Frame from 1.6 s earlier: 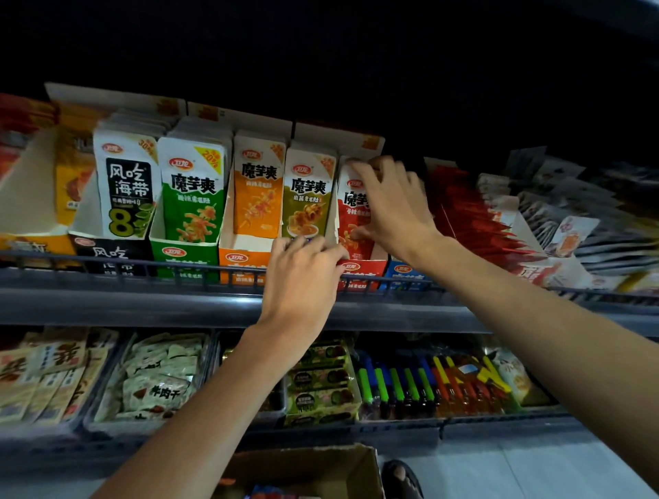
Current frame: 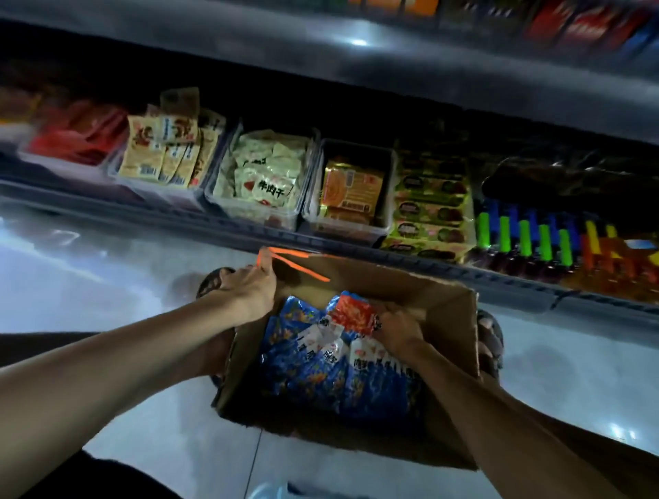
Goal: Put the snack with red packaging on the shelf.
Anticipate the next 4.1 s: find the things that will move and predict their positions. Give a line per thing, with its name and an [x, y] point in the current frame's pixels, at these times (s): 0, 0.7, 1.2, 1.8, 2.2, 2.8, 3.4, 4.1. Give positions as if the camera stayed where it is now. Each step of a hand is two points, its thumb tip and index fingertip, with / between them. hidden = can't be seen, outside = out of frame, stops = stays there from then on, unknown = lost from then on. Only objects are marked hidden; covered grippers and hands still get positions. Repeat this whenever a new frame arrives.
red snack packet: [355, 314] [354, 312] [409, 277] [612, 66] hidden outside outside outside
left hand: [277, 308]/[277, 285] [259, 287]/[258, 262] [387, 255]/[387, 231] [534, 100]/[532, 113] outside outside outside outside
right hand: [373, 327]/[374, 306] [377, 315]/[371, 301] [430, 285]/[422, 267] [612, 72]/[594, 76] unknown

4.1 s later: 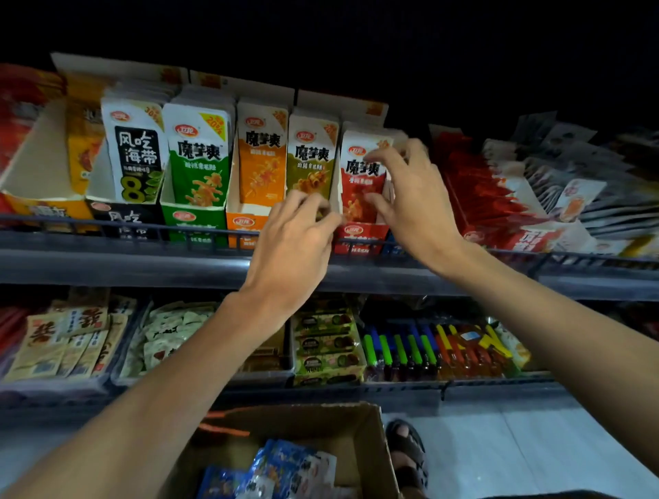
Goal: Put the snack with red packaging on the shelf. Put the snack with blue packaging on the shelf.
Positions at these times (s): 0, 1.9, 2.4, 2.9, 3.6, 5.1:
bunch of blue snack packets: hidden outside outside [315, 472] [344, 335] [363, 294]
right hand: [367, 199]/[369, 167] outside outside/[336, 475] [306, 466]/[320, 451] [337, 316]/[361, 268] [356, 280]/[377, 250]

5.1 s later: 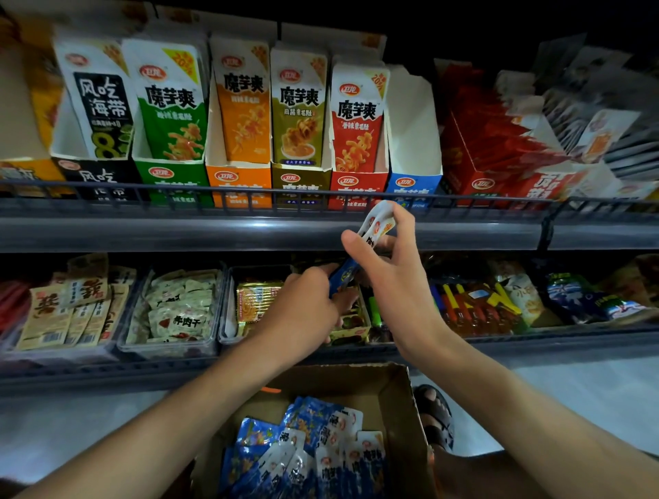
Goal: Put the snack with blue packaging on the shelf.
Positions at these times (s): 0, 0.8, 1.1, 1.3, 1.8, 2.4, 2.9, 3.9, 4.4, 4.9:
bunch of blue snack packets: [359, 250] [367, 259] [400, 216] [433, 183] [470, 89] [405, 112] [399, 115] [401, 94] [402, 122] [402, 122]
left hand: [356, 288]/[350, 275] [366, 286]/[362, 301] [392, 243]/[391, 246] [422, 212]/[419, 212] [405, 171]/[400, 160] [401, 165]/[395, 173] [399, 166]/[393, 174] [399, 164]/[399, 167] [365, 202]/[375, 183] [269, 407]/[269, 392]
right hand: [349, 234]/[373, 201] [388, 257]/[383, 243] [421, 210]/[416, 201] [451, 168]/[449, 164] [483, 80]/[492, 91] [404, 101]/[409, 86] [413, 103]/[403, 65] [402, 123]/[391, 105] [418, 173]/[405, 168] [345, 440]/[341, 431]

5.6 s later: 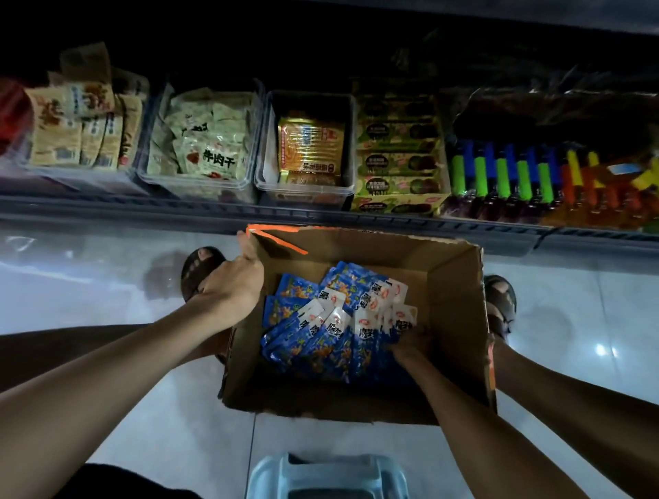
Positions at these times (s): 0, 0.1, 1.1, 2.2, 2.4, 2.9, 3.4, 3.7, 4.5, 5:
bunch of blue snack packets: [396, 340] [396, 340] [367, 316] [485, 84] [488, 140] [548, 101] [556, 85] [567, 65] [583, 44] outside
left hand: [238, 281]/[238, 231] [237, 280]/[238, 229] [290, 265]/[270, 223] [489, 88]/[484, 114] [508, 135]/[494, 157] [568, 138]/[553, 181] [587, 129]/[573, 157] [564, 126]/[543, 141] [545, 104]/[530, 124] outside/[599, 92]
right hand: [379, 346]/[415, 330] [375, 349]/[409, 332] [355, 320]/[364, 312] [461, 114]/[477, 120] [544, 39]/[536, 31] outside/[574, 1] outside outside outside outside

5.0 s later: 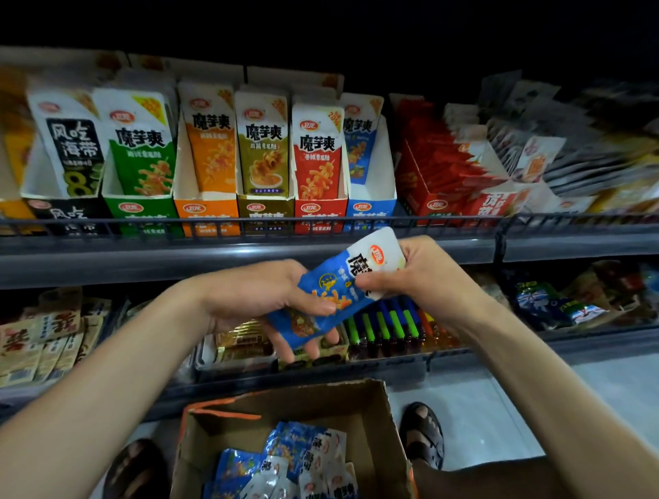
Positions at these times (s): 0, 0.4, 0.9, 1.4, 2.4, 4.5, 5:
bunch of blue snack packets: [336, 288] [426, 193] [388, 123] [364, 147] [359, 147] hidden hidden
left hand: [338, 309]/[340, 319] [341, 183]/[339, 172] [356, 191]/[352, 191] [354, 189]/[353, 189] [356, 192]/[354, 195] unknown
right hand: [356, 285]/[355, 277] [439, 206]/[440, 195] [399, 116]/[419, 112] [363, 141]/[365, 117] [363, 145]/[362, 135] unknown

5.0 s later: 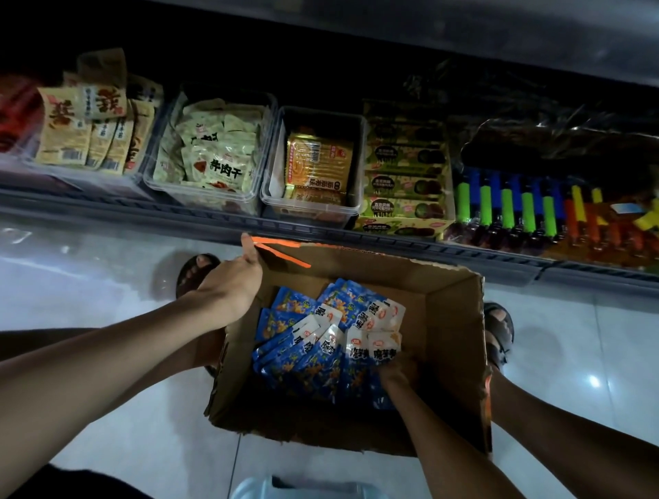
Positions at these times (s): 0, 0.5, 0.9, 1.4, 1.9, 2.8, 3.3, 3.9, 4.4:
bunch of blue snack packets: hidden [392, 365] [491, 259] [596, 122] [578, 118] [650, 111] [633, 116] [605, 129] outside

